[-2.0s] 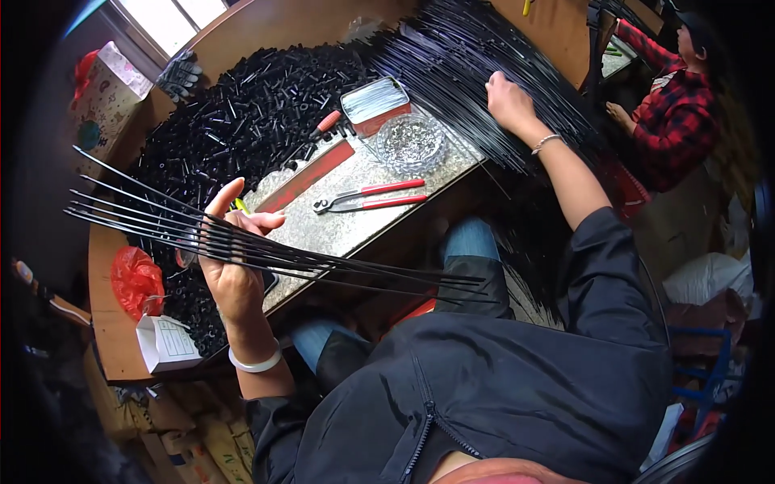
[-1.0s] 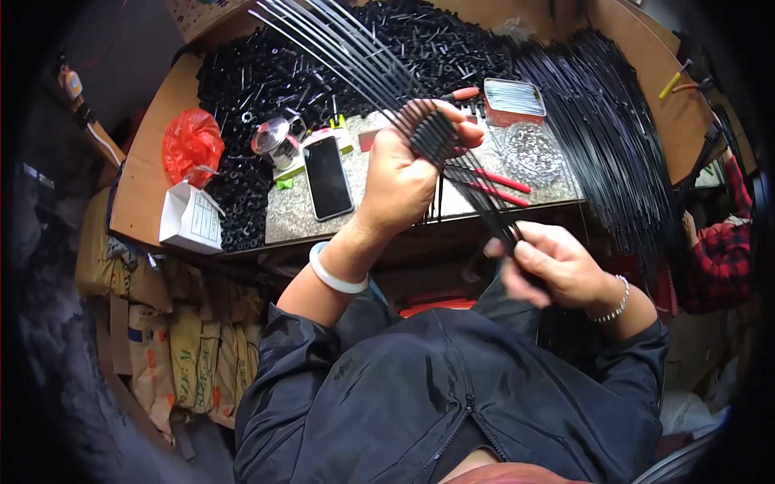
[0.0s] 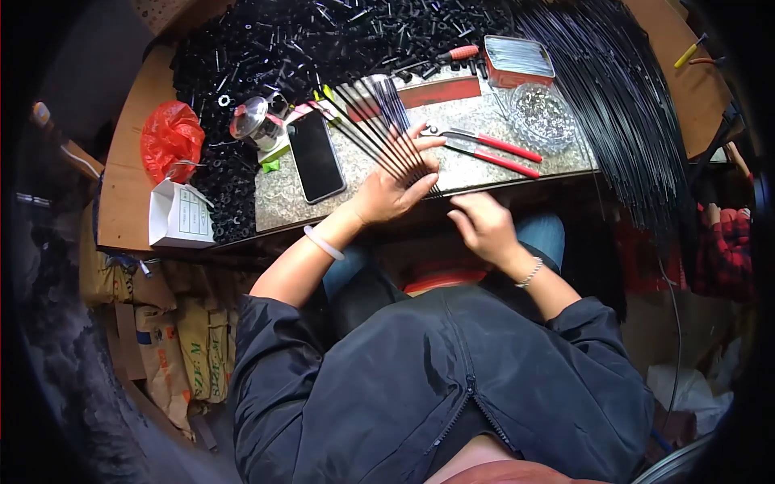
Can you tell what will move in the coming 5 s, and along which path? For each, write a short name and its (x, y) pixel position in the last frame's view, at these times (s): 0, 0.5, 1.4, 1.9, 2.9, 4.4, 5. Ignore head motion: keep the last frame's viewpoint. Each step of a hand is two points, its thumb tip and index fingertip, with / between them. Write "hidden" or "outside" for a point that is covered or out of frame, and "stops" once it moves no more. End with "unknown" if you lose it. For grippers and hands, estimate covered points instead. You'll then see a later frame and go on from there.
bunch of black umbrella ribs: (409, 167) (424, 196) (414, 180) (414, 180) (425, 182) hidden (424, 175)
smartphone: (315, 156) (315, 156) (317, 136) (315, 150) stops
red-handled pincers: (484, 149) (497, 151) (506, 148) (491, 136) stops
thin metal wire: hidden hidden hidden hidden (440, 69) (419, 82) (415, 82)
left hand: (430, 179)/(433, 171) (431, 209)/(474, 194) (337, 138)/(299, 106) (391, 208)/(369, 139) (439, 203)/(481, 196) unknown
right hand: (456, 209)/(458, 199) (522, 172)/(538, 157) (541, 165)/(556, 148) (532, 66)/(538, 62) (456, 70)/(451, 62) (426, 81)/(425, 77) (421, 79)/(418, 75)

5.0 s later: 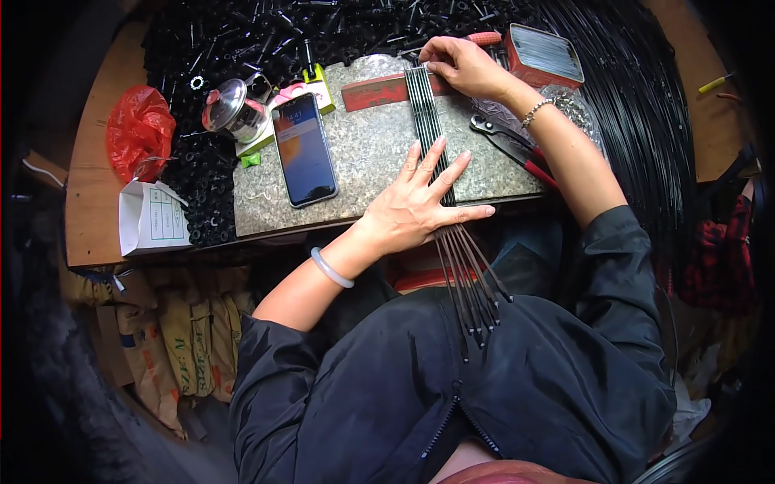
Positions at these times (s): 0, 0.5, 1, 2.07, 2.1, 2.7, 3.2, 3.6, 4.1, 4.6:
bunch of black umbrella ribs: (442, 196) (443, 195) (444, 194) (444, 197) (443, 196) (443, 194) (445, 194) (445, 193) (446, 194) (453, 153)
thin metal wire: (421, 67) (420, 67) hidden (435, 63) (435, 63) (427, 63) (412, 75) (412, 73) (403, 73) (429, 71)
left hand: (451, 214)/(496, 208) (449, 211)/(495, 205) (451, 215)/(494, 204) (454, 217)/(495, 204) (453, 216)/(495, 204) (454, 216)/(493, 201) (442, 222)/(495, 207) (448, 217)/(497, 204) (454, 218)/(494, 203) (454, 232)/(492, 203)
right hand: (429, 64)/(426, 59) (429, 64)/(423, 58) (464, 25)/(462, 12) (441, 59)/(445, 60) (441, 60)/(444, 60) (435, 58)/(442, 60) (429, 64)/(435, 65) (430, 64)/(432, 62) (422, 61)/(415, 58) (537, 52)/(533, 48)

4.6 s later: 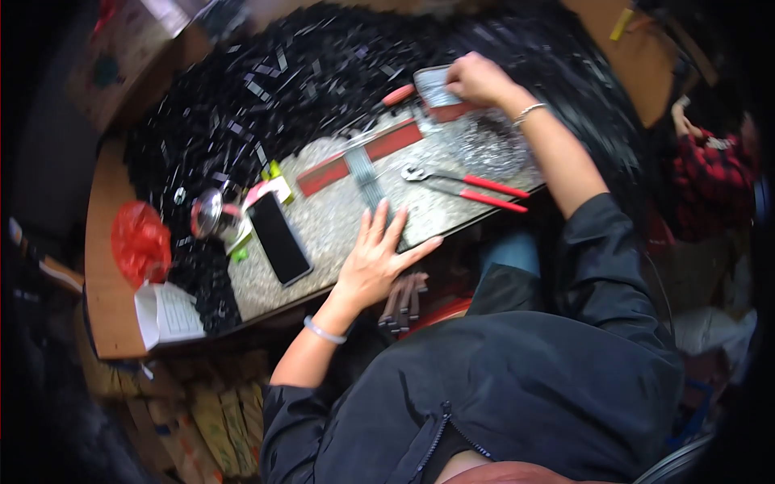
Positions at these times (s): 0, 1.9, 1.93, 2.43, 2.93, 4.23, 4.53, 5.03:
bunch of black umbrella ribs: (378, 212) (387, 259) (387, 258) (385, 249) (383, 247) (390, 257) (385, 252) (383, 252)
thin metal wire: (357, 144) (350, 186) (351, 186) (350, 177) (349, 176) (348, 189) stops
thin metal wire: hidden (453, 262) (453, 262) (451, 266) (449, 259) (438, 289) (428, 288) (425, 299)
left hand: (421, 272)/(442, 238) (428, 267)/(434, 247) (428, 266)/(434, 247) (431, 272)/(431, 253) (429, 271)/(428, 255) (449, 295)/(437, 268) (444, 291)/(427, 280) (443, 291)/(431, 277)
right hand: (450, 86)/(447, 83) (478, 266)/(471, 259) (478, 264)/(471, 258) (478, 264)/(472, 265) (481, 254)/(468, 254) (468, 276)/(445, 282) (467, 272)/(442, 281) (471, 278)/(439, 299)

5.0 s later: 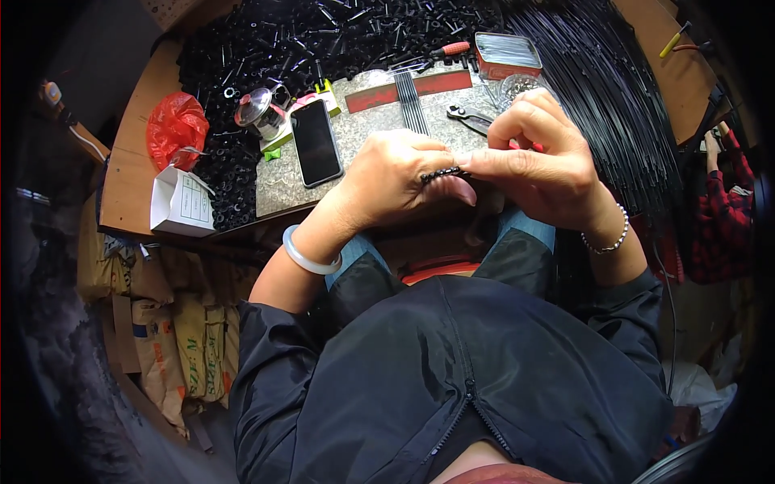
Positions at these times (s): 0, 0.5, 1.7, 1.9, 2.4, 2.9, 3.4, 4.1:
bunch of black umbrella ribs: (420, 140) (421, 142) (424, 141) (419, 175) (620, 221) (410, 228) (449, 237) (456, 311)
thin metal wire: (402, 73) (404, 72) hidden hidden hidden hidden hidden (456, 204)
thin metal wire: (455, 169) (455, 170) (397, 193) hidden hidden hidden hidden (458, 212)
left hand: (469, 189)/(459, 177) (469, 197)/(461, 167) (409, 182)/(442, 124) (416, 168)/(425, 117) (426, 228)/(430, 211) (356, 213)/(372, 187) (438, 157)/(403, 84) (414, 205)/(420, 172)
right hand: (499, 167)/(471, 162) (497, 171)/(471, 161) (446, 214)/(453, 139) (407, 198)/(425, 193) (639, 199)/(608, 206) (396, 232)/(390, 224) (422, 256)/(419, 258) (447, 225)/(427, 240)

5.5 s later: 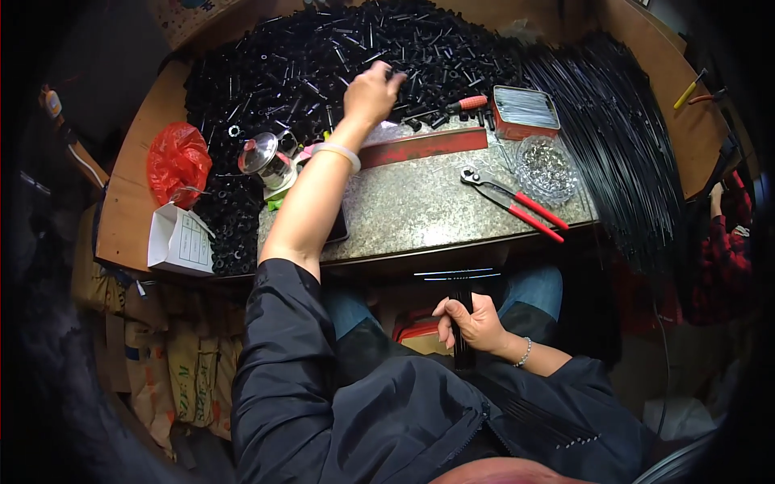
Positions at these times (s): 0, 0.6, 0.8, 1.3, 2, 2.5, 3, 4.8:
bunch of black umbrella ribs: (465, 363) (468, 366) (468, 371) (466, 373) (458, 390) (458, 388) (457, 386) hidden
thin metal wire: (458, 271) (459, 272) (457, 276) (467, 278) (462, 294) (459, 294) (457, 289) hidden
thin metal wire: (461, 277) (464, 278) (462, 281) (471, 285) (464, 302) (462, 301) (460, 297) hidden
black plastic umbrella runner: hidden hidden hidden (417, 127) (401, 291) (426, 285) (432, 277) (436, 279)
black plastic stepped tube: hidden hidden hidden (395, 123) (375, 281) (395, 276) (396, 272) (395, 282)
left hand: (402, 77)/(385, 71) (446, 89)/(424, 81) (440, 103)/(427, 93) (422, 121)/(428, 129) (399, 283)/(414, 285) (420, 277)/(437, 276) (422, 275)/(437, 257) (432, 282)/(442, 278)
right hand: (448, 303)/(437, 318) (450, 303)/(438, 317) (450, 305)/(437, 318) (462, 312)/(448, 306) (452, 330)/(447, 320) stops

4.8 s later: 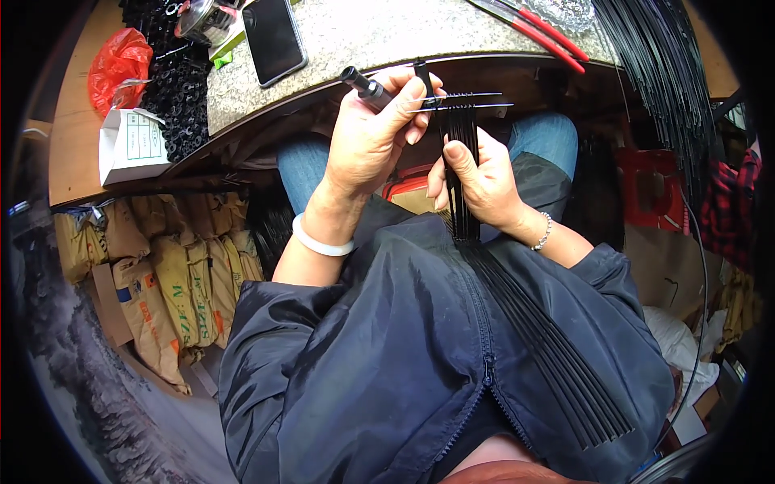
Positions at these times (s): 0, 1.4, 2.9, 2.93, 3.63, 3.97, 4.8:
thin metal wire: hidden (471, 100) (451, 94) stops
thin metal wire: hidden (472, 111) (457, 105) stops
black plastic umbrella runner: (424, 82) (433, 94) (417, 100) (416, 98) (426, 94) (427, 96) (432, 87)
black plastic stepped tube: (366, 88) (365, 123) (360, 129) (359, 126) (370, 110) (370, 107) (357, 140)
left hand: (418, 83)/(433, 83) (439, 117)/(437, 86) (420, 122)/(424, 94) (420, 121)/(424, 92) (426, 117)/(429, 103) (422, 118)/(424, 111) (400, 115)/(382, 95)

